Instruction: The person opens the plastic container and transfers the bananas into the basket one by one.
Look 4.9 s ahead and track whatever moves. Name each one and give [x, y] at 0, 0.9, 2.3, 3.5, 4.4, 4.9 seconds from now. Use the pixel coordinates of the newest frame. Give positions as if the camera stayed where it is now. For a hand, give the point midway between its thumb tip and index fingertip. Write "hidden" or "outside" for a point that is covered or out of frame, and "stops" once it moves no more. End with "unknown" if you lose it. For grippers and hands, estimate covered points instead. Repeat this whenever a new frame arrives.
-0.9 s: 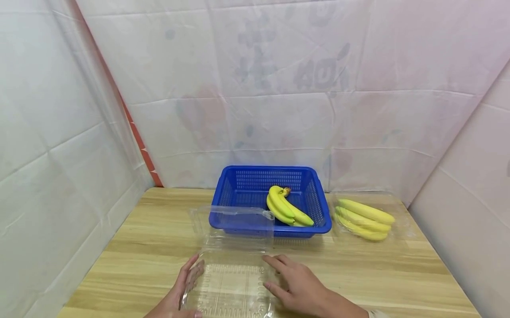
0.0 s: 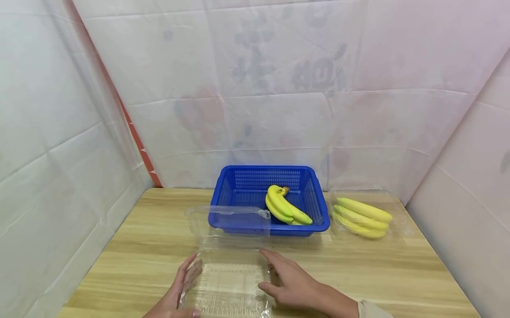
clear plastic clamshell container: [229, 269] [204, 268] [168, 256] [172, 234] [174, 229] [173, 227]
left hand: [199, 282] [175, 277] [134, 260] [139, 237] [129, 236] [135, 246]
right hand: [263, 269] [238, 269] [194, 255] [201, 239] [205, 238] [222, 254]

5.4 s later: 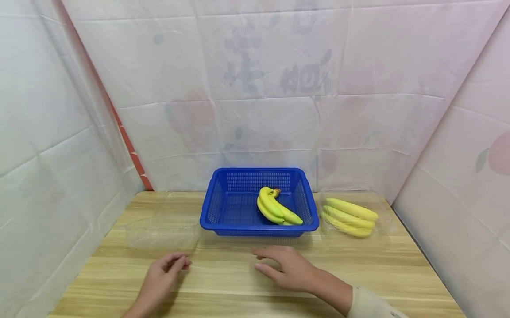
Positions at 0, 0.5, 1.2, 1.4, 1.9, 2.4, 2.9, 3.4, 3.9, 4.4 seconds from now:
left hand: [190, 261] [229, 273] [240, 274] [240, 275] [246, 274] [304, 271] [326, 238] [335, 225] stops
right hand: [258, 263] [292, 264] [337, 234] [360, 216] [384, 204] [387, 206] [386, 207] [385, 207] [385, 208] [387, 213]

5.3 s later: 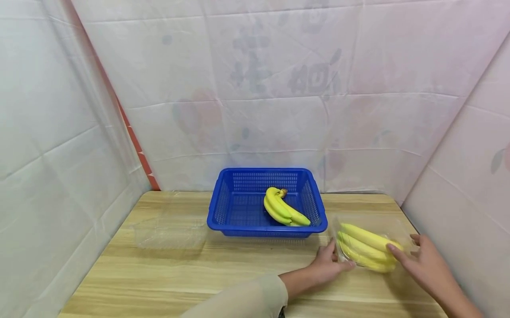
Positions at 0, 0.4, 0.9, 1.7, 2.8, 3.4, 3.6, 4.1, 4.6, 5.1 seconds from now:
clear plastic clamshell container: [375, 246] [376, 263] [368, 267] [326, 271] [308, 269] stops
bunch of yellow bananas: [368, 247] [371, 266] [365, 271] [321, 276] [305, 274] [309, 277] stops
left hand: [356, 253] [356, 272] [350, 279] [300, 279] [279, 266] [308, 275] [314, 275] [325, 276] [327, 274] [327, 270]
right hand: [412, 241] [415, 258] [407, 263] [362, 268] [349, 277] [344, 276] stops

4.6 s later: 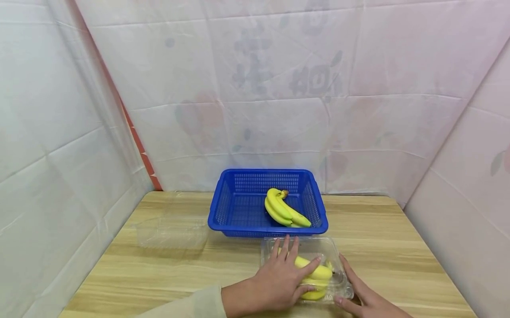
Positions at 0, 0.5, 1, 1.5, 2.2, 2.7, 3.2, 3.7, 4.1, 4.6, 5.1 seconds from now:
clear plastic clamshell container: [306, 270] [306, 269] [307, 270] [307, 270] [307, 271] [308, 272] [310, 276] [313, 277] [313, 278] [315, 277] [317, 271]
left hand: [327, 276] [326, 271] [325, 277] [312, 275] unknown
right hand: [344, 276] [343, 274] [344, 273] [343, 274] [343, 275] [345, 275] [349, 277] [352, 281] [351, 280] [353, 282] [359, 286]

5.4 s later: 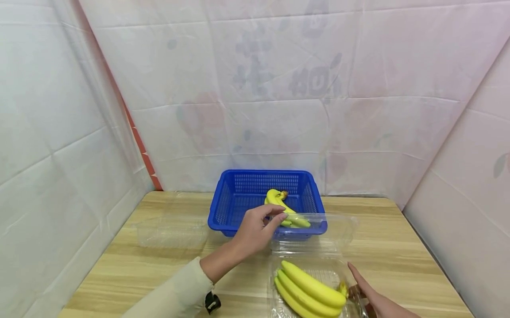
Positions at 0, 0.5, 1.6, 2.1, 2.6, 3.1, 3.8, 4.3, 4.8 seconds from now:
bunch of yellow bananas: [310, 291] [310, 291] [308, 290] [309, 291] [310, 291] [311, 291] [315, 288] [305, 284] [291, 273]
left hand: [292, 214] [291, 216] [326, 289] [327, 299] [323, 300] [321, 301] [322, 292] [307, 285] [292, 276]

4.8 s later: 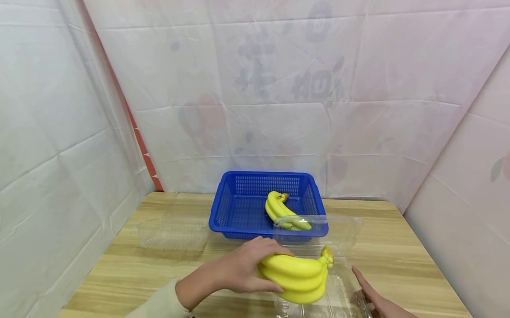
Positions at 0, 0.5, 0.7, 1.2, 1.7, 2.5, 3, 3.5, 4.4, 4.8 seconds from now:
bunch of yellow bananas: [295, 276] [282, 249] [274, 230] [263, 206] [254, 193] [250, 200] [250, 208] [249, 211] stops
left hand: [293, 278] [277, 249] [270, 231] [261, 208] [254, 196] [255, 197] [256, 205] [256, 209] [256, 201] [258, 207]

